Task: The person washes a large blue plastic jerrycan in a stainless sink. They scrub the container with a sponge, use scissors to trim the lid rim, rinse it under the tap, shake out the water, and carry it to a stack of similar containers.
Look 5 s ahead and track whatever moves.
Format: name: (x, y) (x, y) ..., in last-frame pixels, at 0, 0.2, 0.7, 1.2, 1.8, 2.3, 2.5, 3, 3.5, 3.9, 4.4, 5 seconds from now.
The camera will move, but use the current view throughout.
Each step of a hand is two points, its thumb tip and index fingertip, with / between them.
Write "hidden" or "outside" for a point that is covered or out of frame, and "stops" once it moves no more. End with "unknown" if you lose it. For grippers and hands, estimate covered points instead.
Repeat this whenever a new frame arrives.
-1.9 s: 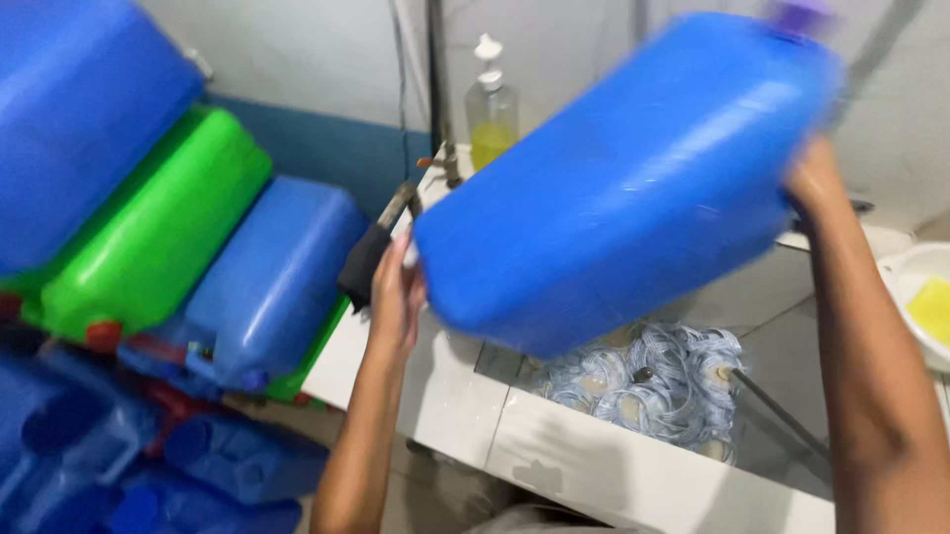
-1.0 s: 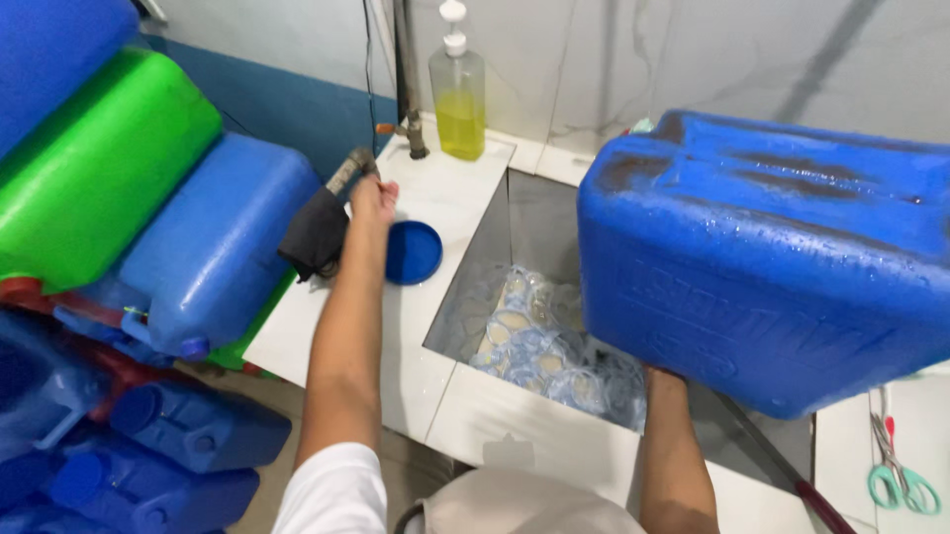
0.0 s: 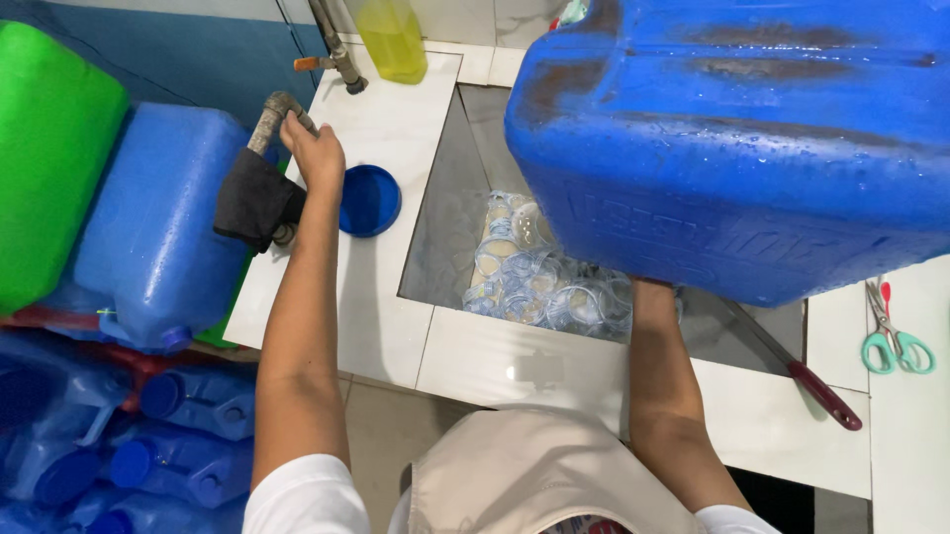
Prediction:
blue jerrycan with purple spout cap: (735, 148) (736, 154) (735, 154) (742, 107) (726, 88) (651, 163) (627, 224) (591, 233) (576, 220) (571, 261) (552, 262) (492, 240)
round blue screw lid: (365, 200) (365, 200) (365, 200) (365, 200) (365, 200) (365, 200) (365, 200) (365, 200) (365, 200) (365, 200) (513, 115) (607, 104)
left hand: (324, 113)/(282, 96) (327, 115)/(285, 97) (340, 143)/(301, 115) (374, 98)/(371, 96) (437, 104)/(479, 86) (415, 218)/(392, 203) (435, 208)/(424, 188) (557, 214)/(554, 198) (541, 166)/(578, 131) (532, 216)/(540, 198) (517, 262)/(514, 249) (417, 205)/(392, 212)
right hand: (628, 203)/(640, 182) (628, 204)/(639, 182) (620, 204)/(631, 182) (613, 178)/(622, 154) (625, 166)/(634, 137) (780, 189)/(802, 161) (690, 196)/(702, 169) (632, 197)/(634, 166) (575, 88)/(564, 96) (476, 168)/(464, 147) (525, 160)/(508, 154) (599, 149)/(583, 135)

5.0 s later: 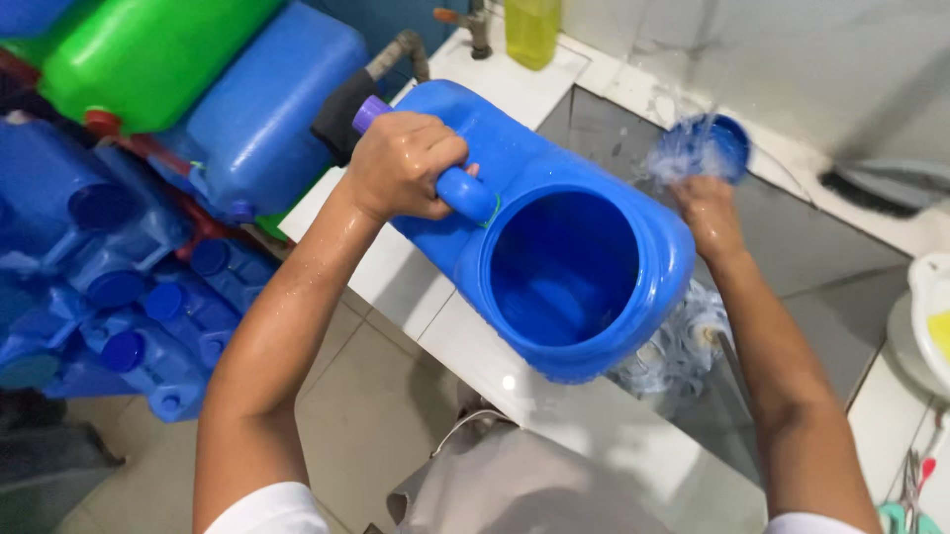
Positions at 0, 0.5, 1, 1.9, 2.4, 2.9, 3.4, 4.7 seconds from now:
blue jerrycan with purple spout cap: (527, 230) (474, 222) (81, 360) outside outside (62, 428) (69, 425) hidden
round blue screw lid: (704, 153) (731, 130) (495, 126) outside outside (52, 400) (54, 401) hidden
left hand: (474, 170)/(449, 167) (355, 125)/(323, 133) outside outside outside (113, 423)/(102, 424) (125, 420)/(107, 424) outside
right hand: (679, 197)/(669, 177) (687, 161)/(691, 158) (493, 112)/(502, 104) outside outside (128, 345)/(125, 347) (141, 349)/(157, 350) outside

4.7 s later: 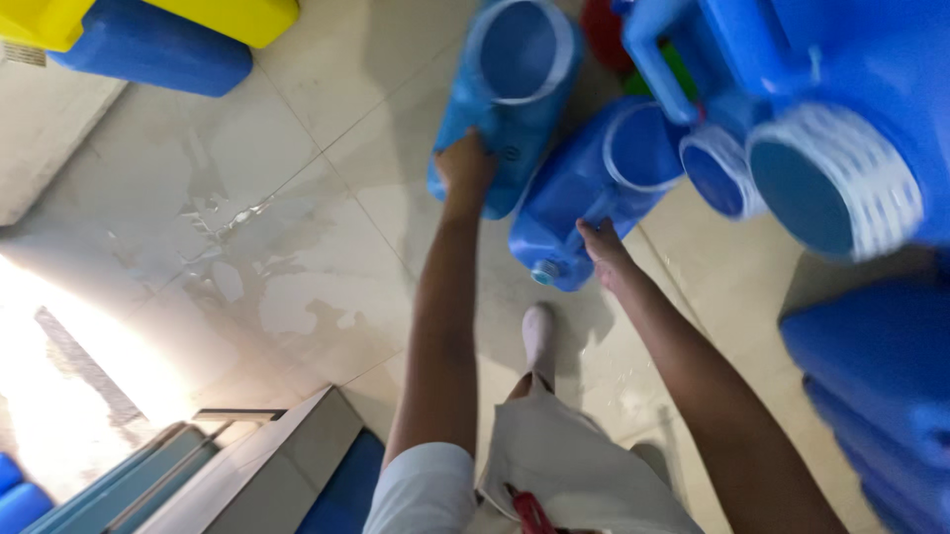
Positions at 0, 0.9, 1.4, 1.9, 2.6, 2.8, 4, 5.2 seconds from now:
teal-blue jerrycan with dark blue lid: (502, 107) (700, 469) outside outside outside outside outside outside
blue jerrycan with white-sealed lid: (594, 193) outside outside outside stops
white plastic lid seal strip: (522, 99) (762, 507) outside outside outside outside outside outside
left hand: (503, 142)/(479, 123) (689, 471)/(687, 427) outside unknown
right hand: (567, 201)/(576, 199) outside outside outside outside outside outside outside

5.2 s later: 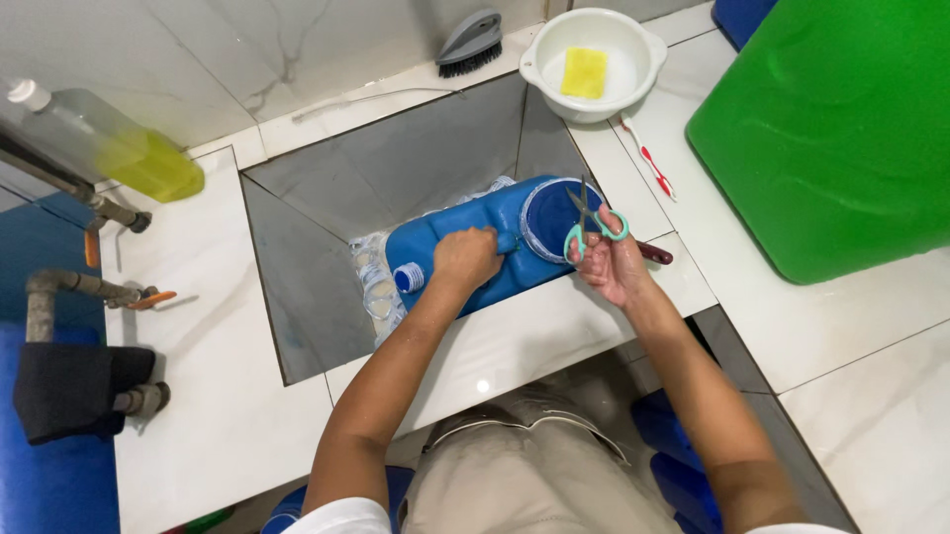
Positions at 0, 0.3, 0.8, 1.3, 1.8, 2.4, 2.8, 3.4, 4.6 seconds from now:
teal-blue jerrycan with dark blue lid: (490, 249) (485, 246) (492, 244) (497, 244) (485, 244) (470, 230) (439, 218) (409, 211) (433, 196)
scissors with mint-green handles: (589, 223) (581, 207) (570, 173) (555, 178) (580, 151) (523, 126) (558, 143) (497, 219) (474, 218)
white plastic lid seal strip: (546, 255) (546, 255) (546, 255) (546, 255) (546, 255) (522, 231) (503, 189) hidden hidden
small white plastic spout seal: (411, 277) (411, 277) (411, 277) (411, 277) (411, 277) (380, 269) (408, 247) (446, 218) hidden
left hand: (496, 253)/(487, 246) (496, 251)/(487, 242) (499, 257)/(490, 248) (501, 260)/(493, 249) (485, 251)/(475, 246) (468, 236)/(456, 232) (422, 212)/(408, 215) (401, 171)/(402, 175) (456, 163)/(456, 167)
right hand: (606, 205)/(582, 246) (598, 183)/(578, 223) (580, 187)/(586, 161) (575, 186)/(574, 168) (575, 168)/(581, 164) (536, 145)/(544, 131) (581, 139)/(584, 144) (508, 218)/(508, 243) (506, 231)/(501, 210)

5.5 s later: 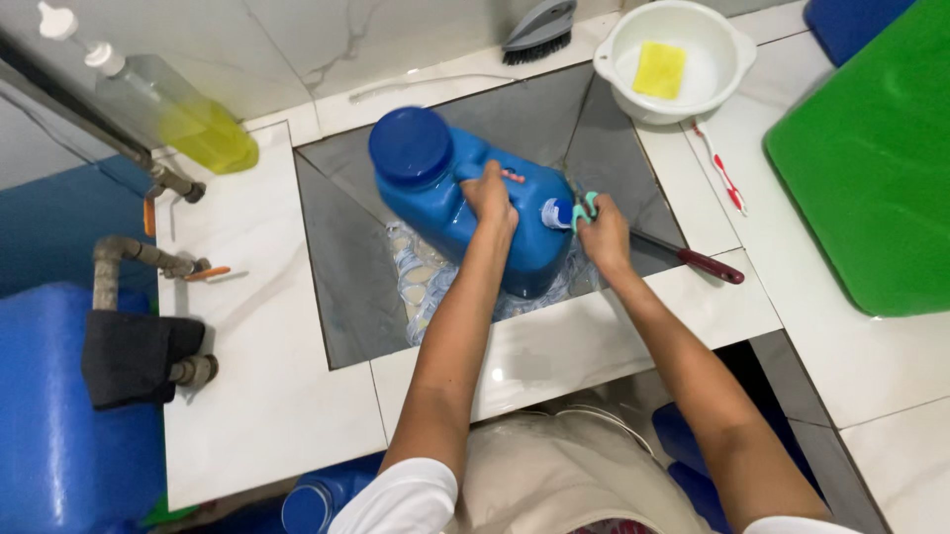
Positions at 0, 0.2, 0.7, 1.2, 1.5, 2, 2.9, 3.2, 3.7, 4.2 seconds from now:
teal-blue jerrycan with dark blue lid: (475, 205) (468, 210) (462, 209) (471, 211) (476, 206) (489, 191) (501, 209) (460, 204) (443, 218) (444, 226)
scissors with mint-green handles: (580, 212) (572, 220) (567, 197) (703, 179) (717, 198) stops
yellow sponge: (659, 70) (659, 70) (659, 70) (659, 70) (659, 70) (644, 36) (495, 119) (491, 170) (435, 260) (436, 168)
small white plastic spout seal: (552, 214) (552, 196) (568, 187) hidden hidden hidden hidden hidden hidden hidden
left hand: (497, 159)/(492, 159) (477, 150)/(480, 156) (463, 149)/(457, 154) (468, 210)/(468, 209) (453, 199)/(434, 182) (487, 172)/(458, 170) (505, 197)/(472, 195) (439, 184)/(417, 199) (384, 212)/(367, 230) (382, 221)/(372, 242)
right hand: (577, 208)/(590, 199) (567, 226)/(578, 211) (557, 212)/(561, 197) (703, 198)/(725, 197) (715, 183)/(715, 188) (624, 48)/(637, 23) (501, 127)/(504, 128) (481, 191)/(488, 156) (457, 266)/(441, 252) (454, 200)/(442, 185)

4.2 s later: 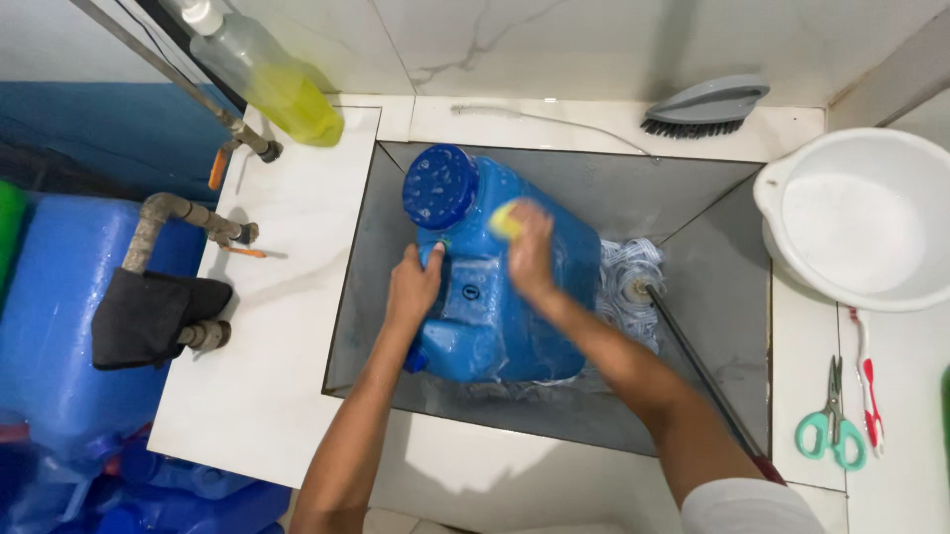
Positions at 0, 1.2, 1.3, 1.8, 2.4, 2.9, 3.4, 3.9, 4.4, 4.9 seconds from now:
teal-blue jerrycan with dark blue lid: (499, 270) (522, 283) (517, 284) (518, 295) (503, 287) (528, 278) (535, 275) (565, 276) (583, 269) (544, 278)
yellow sponge: (508, 221) (535, 203) (594, 182) (562, 194) (552, 178) (672, 177) (820, 177) (848, 212) stops
orange tap handle: (218, 168) (218, 168) (218, 168) (218, 168) (218, 168) (218, 168) (218, 168) (218, 168) (239, 141) (212, 147)
left hand: (435, 245)/(420, 257) (520, 252)/(509, 197) (518, 256)/(509, 203) (518, 282)/(522, 239) (454, 228)/(435, 206) (505, 221)/(489, 193) (503, 218)/(483, 217) (468, 198)/(469, 192) (255, 126)/(235, 133) (450, 205)/(433, 185)
right hand: (519, 250)/(513, 230) (546, 177)/(554, 175) (578, 159)/(579, 181) (582, 186)/(563, 183) (543, 203)/(549, 183) (522, 244)/(519, 230) (803, 174)/(821, 146) (584, 162)/(613, 126) (631, 167)/(672, 151) (564, 138)/(595, 126)

